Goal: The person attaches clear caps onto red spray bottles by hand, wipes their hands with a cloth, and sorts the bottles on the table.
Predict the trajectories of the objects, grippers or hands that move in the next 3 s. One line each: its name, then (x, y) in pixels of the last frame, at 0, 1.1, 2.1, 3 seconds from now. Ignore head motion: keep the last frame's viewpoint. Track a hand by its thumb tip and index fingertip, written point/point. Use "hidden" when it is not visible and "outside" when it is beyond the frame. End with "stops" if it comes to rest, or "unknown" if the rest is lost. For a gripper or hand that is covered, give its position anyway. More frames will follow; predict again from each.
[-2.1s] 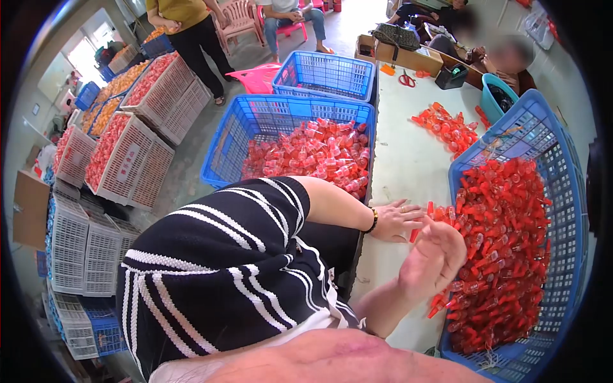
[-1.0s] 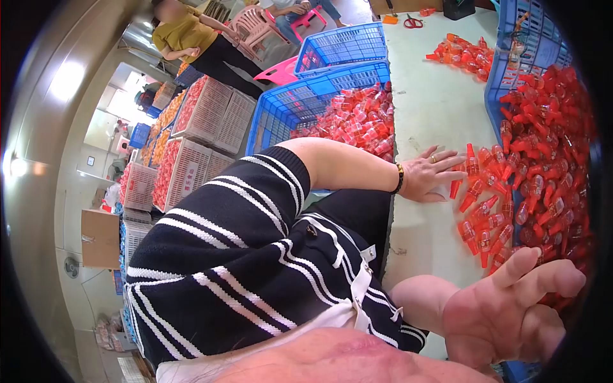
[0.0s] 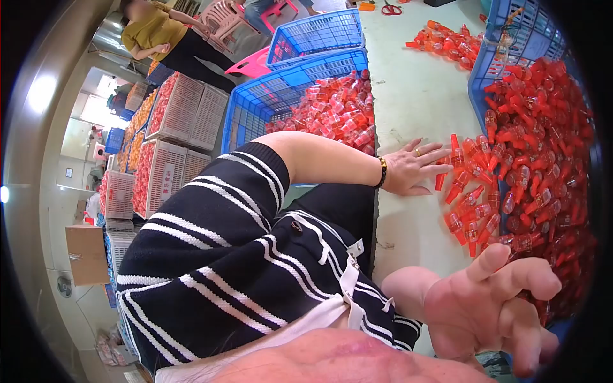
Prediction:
left hand: (427, 194)/(450, 169) (426, 194)/(451, 169) (467, 209)/(471, 175) unknown

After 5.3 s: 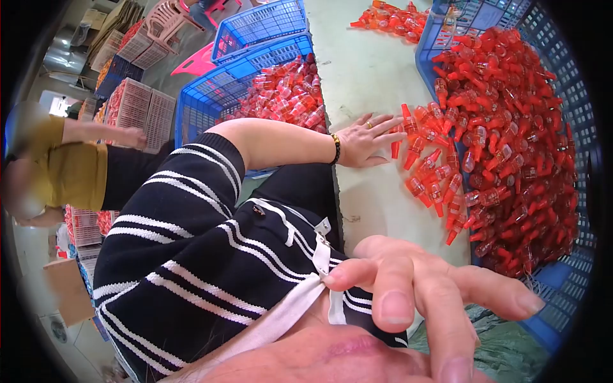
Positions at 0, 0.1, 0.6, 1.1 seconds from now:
right hand: (475, 354)/(520, 298) (504, 331)/(541, 273) (500, 336)/(521, 258) (471, 268)/(415, 93)

